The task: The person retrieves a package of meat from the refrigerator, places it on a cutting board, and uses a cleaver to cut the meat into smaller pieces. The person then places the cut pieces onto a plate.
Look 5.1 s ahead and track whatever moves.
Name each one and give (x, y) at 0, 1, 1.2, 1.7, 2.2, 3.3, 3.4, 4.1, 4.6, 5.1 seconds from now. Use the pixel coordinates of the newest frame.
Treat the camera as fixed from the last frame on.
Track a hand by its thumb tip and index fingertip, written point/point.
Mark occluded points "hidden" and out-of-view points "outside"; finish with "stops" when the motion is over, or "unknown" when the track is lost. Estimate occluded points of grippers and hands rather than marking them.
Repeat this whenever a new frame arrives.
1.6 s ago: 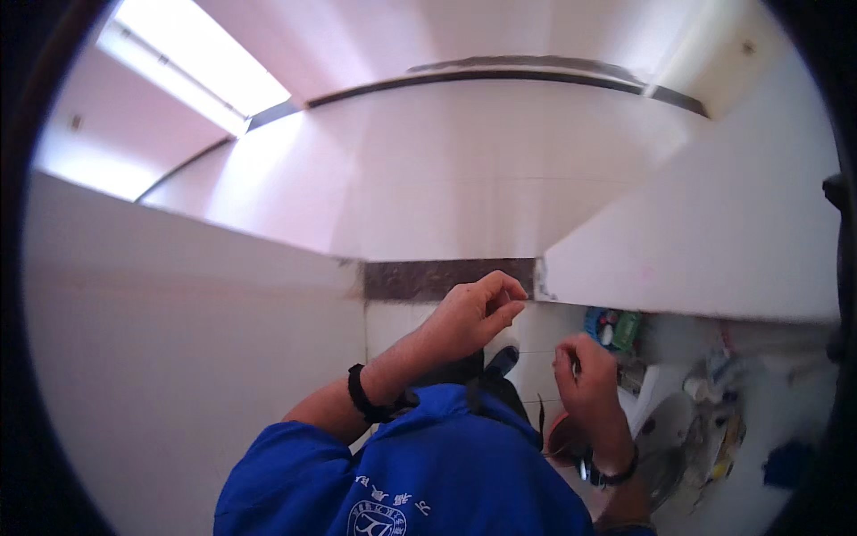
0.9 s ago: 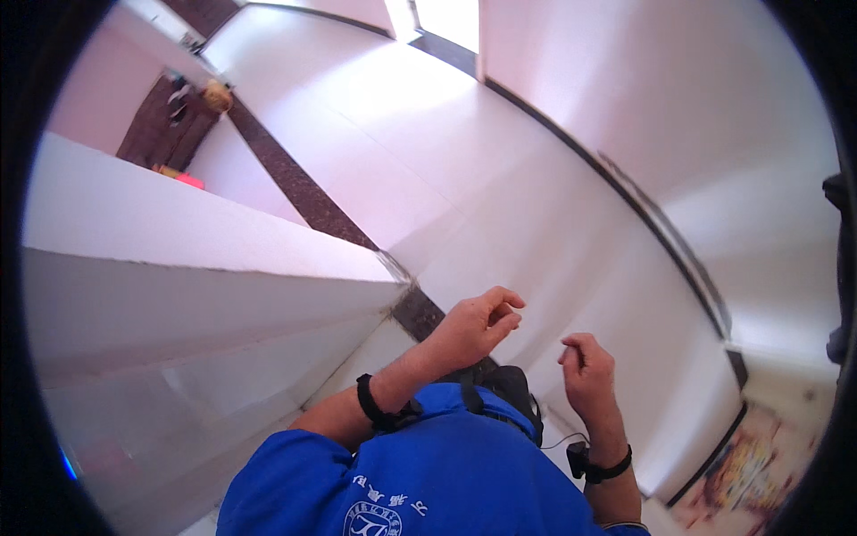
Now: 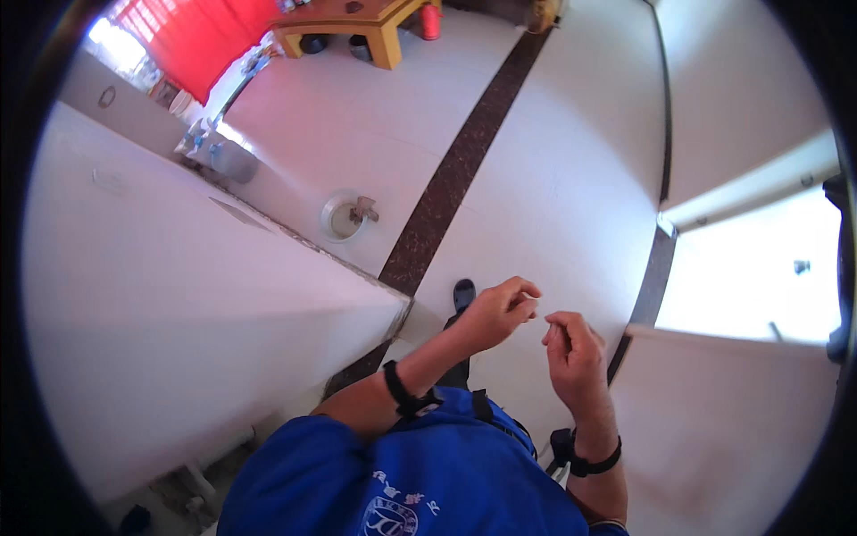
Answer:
red fabric curtain: (201, 35) (201, 35) (201, 35) (201, 35) (201, 35) (173, 29) (176, 28) (199, 21) hidden hidden
left hand: (532, 302)/(534, 296) (354, 20)/(354, 22) (320, 20)/(321, 22) outside (175, 2)/(169, 3) (147, 68)/(146, 71) (148, 69)/(147, 72) (154, 68)/(153, 71) (145, 84)/(144, 88) (123, 101)/(122, 105)
right hand: (557, 329)/(554, 321) outside outside outside outside (165, 28)/(165, 27) (169, 23)/(170, 21) (192, 34)/(194, 35) (163, 56)/(163, 57) (164, 61)/(165, 61)

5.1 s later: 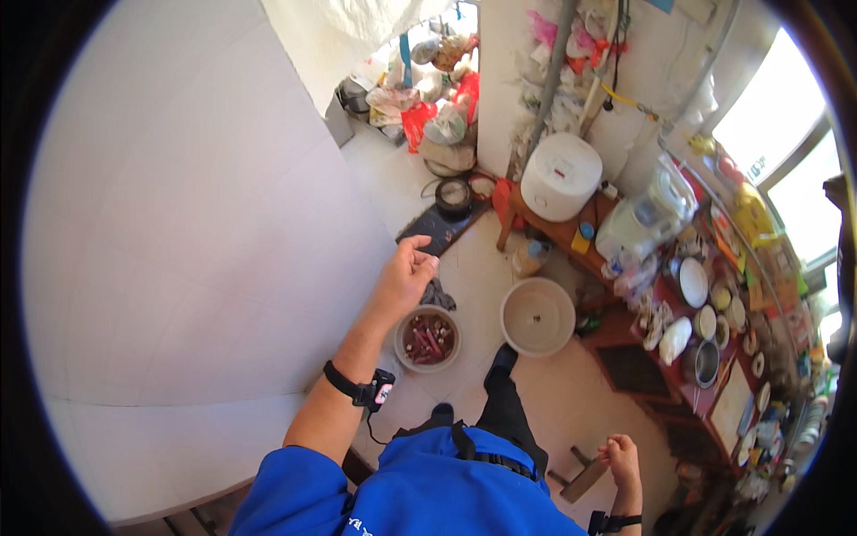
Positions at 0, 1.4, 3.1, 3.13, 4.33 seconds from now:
white floral curtain: (341, 33) outside hidden hidden hidden
silver upper refrigerator door: hidden (299, 28) (260, 43) (260, 44) (298, 17)
left hand: (432, 263)/(425, 245) outside (218, 59)/(212, 69) (213, 60)/(208, 70) (249, 79)/(259, 78)
right hand: (610, 440)/(607, 438) (456, 77)/(451, 80) (311, 7)/(308, 10) (310, 10)/(308, 13) (316, 40)/(309, 36)

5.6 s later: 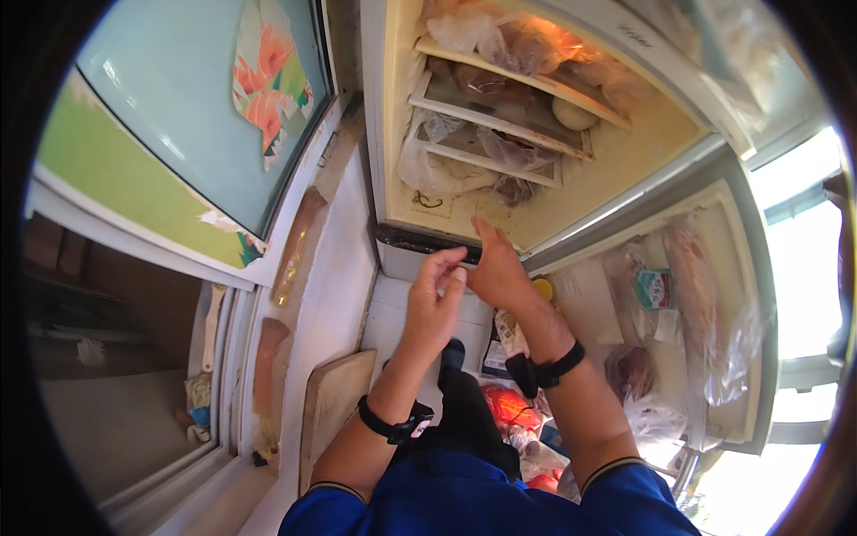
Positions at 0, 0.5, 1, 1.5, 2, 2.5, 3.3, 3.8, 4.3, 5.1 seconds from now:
labeled plastic bag of meat: hidden hidden hidden hidden (536, 57) (535, 65) (528, 85) (539, 107) (520, 159) (438, 275)
clear bag of brown produce: (489, 88) (489, 88) (468, 78) (456, 88) (456, 88) (456, 88) (456, 88) (459, 85) stops
left hand: (461, 273)/(460, 256) (449, 286)/(448, 278) (465, 292)/(464, 284) (463, 293)/(459, 282) (463, 286)/(460, 279) (470, 295)/(465, 284) (495, 164)/(479, 134) (484, 130)/(452, 99) (512, 167)/(501, 163) (427, 291)/(421, 273)
right hand: (467, 261)/(480, 223) (500, 88)/(532, 76) (455, 113)/(473, 85) (514, 78)/(516, 59) (525, 53)/(530, 42) (532, 78)/(534, 72) (547, 98)/(542, 90) (578, 108)/(570, 112) (564, 151)/(555, 153) (435, 127)/(422, 112)

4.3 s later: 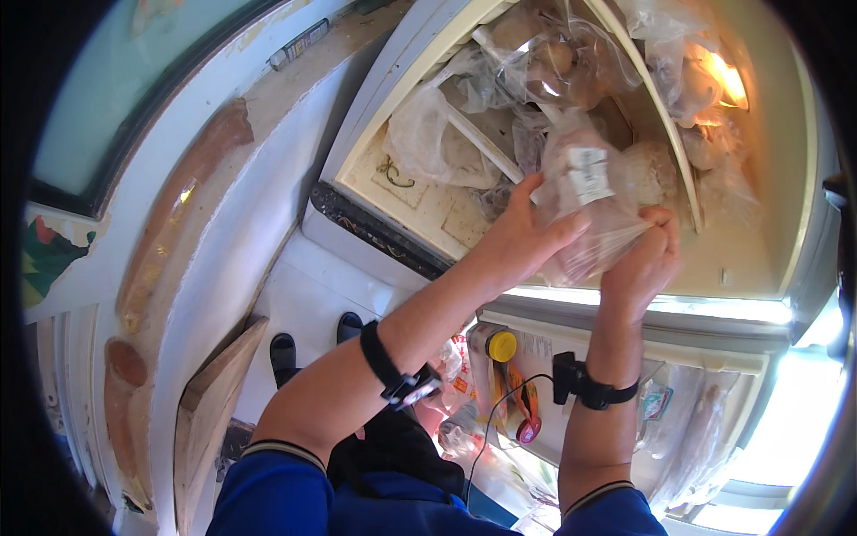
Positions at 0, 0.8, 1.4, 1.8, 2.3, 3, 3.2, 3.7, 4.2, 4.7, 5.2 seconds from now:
silver upper refrigerator door: (643, 409) (643, 409) (643, 409) (643, 409) (643, 409) (643, 409) (643, 409) (643, 409) (628, 398) (631, 406) outside
labeled plastic bag of meat: (584, 201) (398, 317) (415, 348) (398, 374) (410, 359) (428, 388) (423, 416) (386, 455) (349, 501) (349, 511) outside
clear bag of brown produce: (562, 64) (566, 58) (593, 112) (580, 96) (590, 92) (600, 113) stops
left hand: (580, 212)/(540, 184) (380, 348)/(369, 299) (392, 396)/(383, 325) (372, 419)/(370, 350) (383, 405)/(379, 338) (401, 441)/(398, 363) (400, 462)/(389, 395) (360, 495)/(361, 440) outside/(318, 477) outside/(317, 487) outside/(260, 526)
right hand: (650, 227)/(637, 223) (497, 92)/(490, 58) (567, 134)/(601, 120) (570, 97)/(586, 76) (589, 135)/(596, 111) (534, 496)/(535, 493) (562, 484)/(561, 480) (604, 474)/(603, 468) (635, 452)/(634, 451) (636, 472)/(634, 465) outside

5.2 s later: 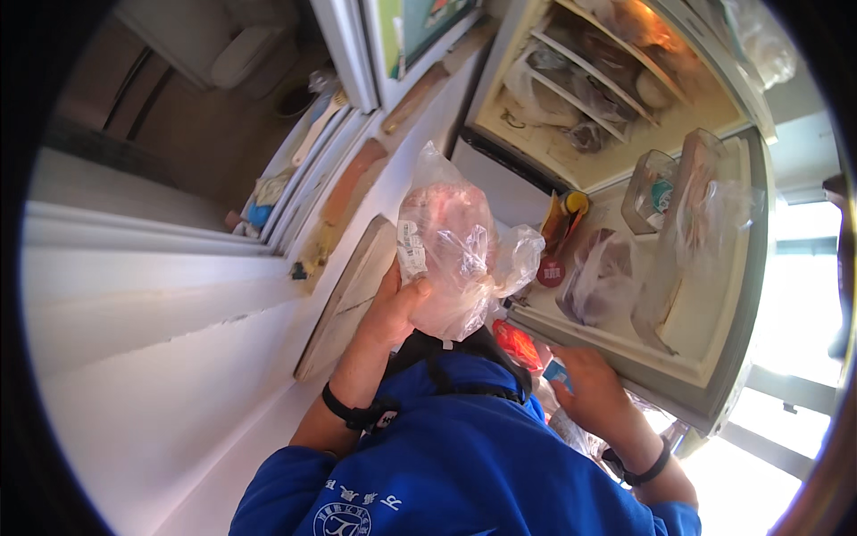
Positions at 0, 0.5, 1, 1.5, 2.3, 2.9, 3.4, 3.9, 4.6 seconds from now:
silver upper refrigerator door: (649, 261) (609, 129) (582, 100) (558, 100) hidden hidden hidden hidden hidden
labeled plastic bag of meat: (455, 252) (383, 291) (437, 262) (423, 318) outside outside outside outside outside
left hand: (425, 285)/(426, 241) (382, 332)/(371, 290) (435, 298)/(415, 266) (428, 349)/(405, 314) outside outside outside outside outside
right hand: (555, 381)/(560, 353) (465, 183)/(462, 177) (499, 59)/(498, 50) (490, 49)/(489, 43) (390, 320)/(379, 312) (341, 431)/(335, 424) (320, 482)/(316, 473) (283, 506)/(281, 501) (206, 495)/(206, 493)

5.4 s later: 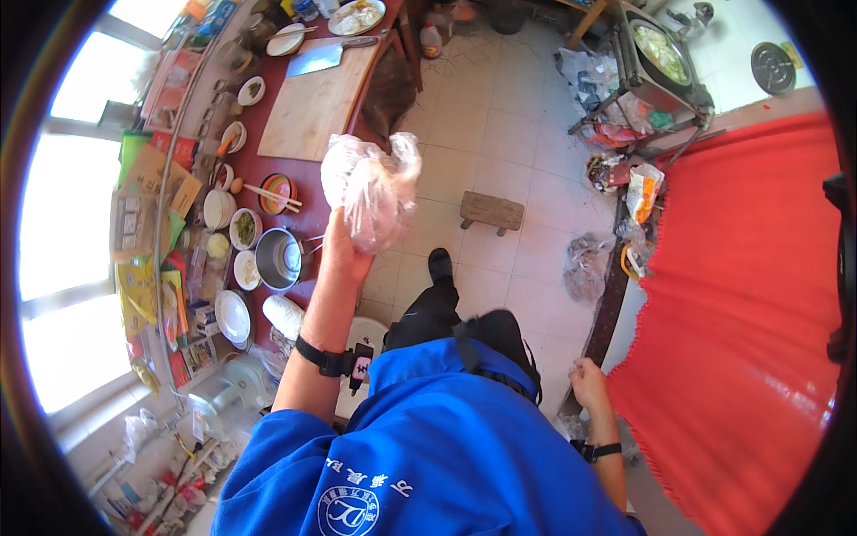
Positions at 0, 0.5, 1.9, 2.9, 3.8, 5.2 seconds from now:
labeled plastic bag of meat: (371, 188) (377, 135) (304, 110) (312, 129) (290, 110) (297, 116)
left hand: (339, 204)/(361, 192) (345, 147)/(369, 138) (297, 120)/(307, 117) (309, 147)/(315, 158) (300, 126)/(298, 131) (306, 117)/(303, 123)
right hand: (573, 372)/(577, 364) (587, 274)/(588, 267) (460, 64)/(463, 65) (335, 103)/(328, 101) (302, 84)/(297, 84) (293, 94)/(298, 100)

